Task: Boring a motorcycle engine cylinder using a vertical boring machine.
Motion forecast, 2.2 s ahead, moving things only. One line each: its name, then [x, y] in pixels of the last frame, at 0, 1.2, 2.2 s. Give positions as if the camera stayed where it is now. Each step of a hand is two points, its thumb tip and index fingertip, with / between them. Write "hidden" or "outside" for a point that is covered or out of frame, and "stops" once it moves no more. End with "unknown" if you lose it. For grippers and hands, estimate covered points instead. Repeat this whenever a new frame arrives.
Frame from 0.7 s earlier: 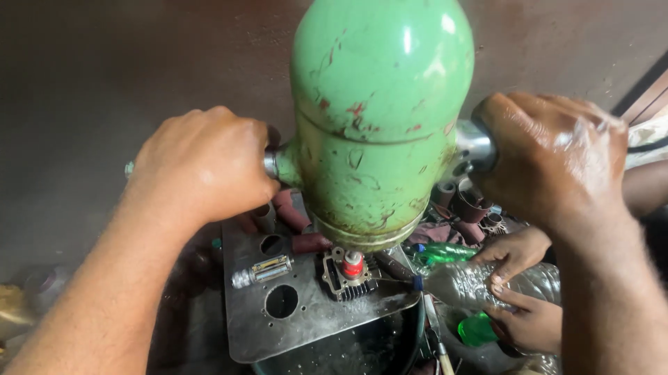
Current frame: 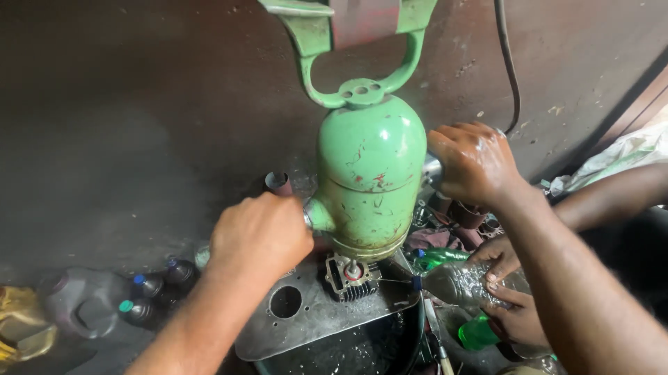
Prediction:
green boring machine: [369, 179] [356, 181] [375, 142]
left hand: [293, 226]/[287, 221] [277, 228]/[272, 212] [276, 201]/[272, 196]
right hand: [443, 167]/[437, 148] [442, 173]/[440, 159] [437, 166]/[439, 120]

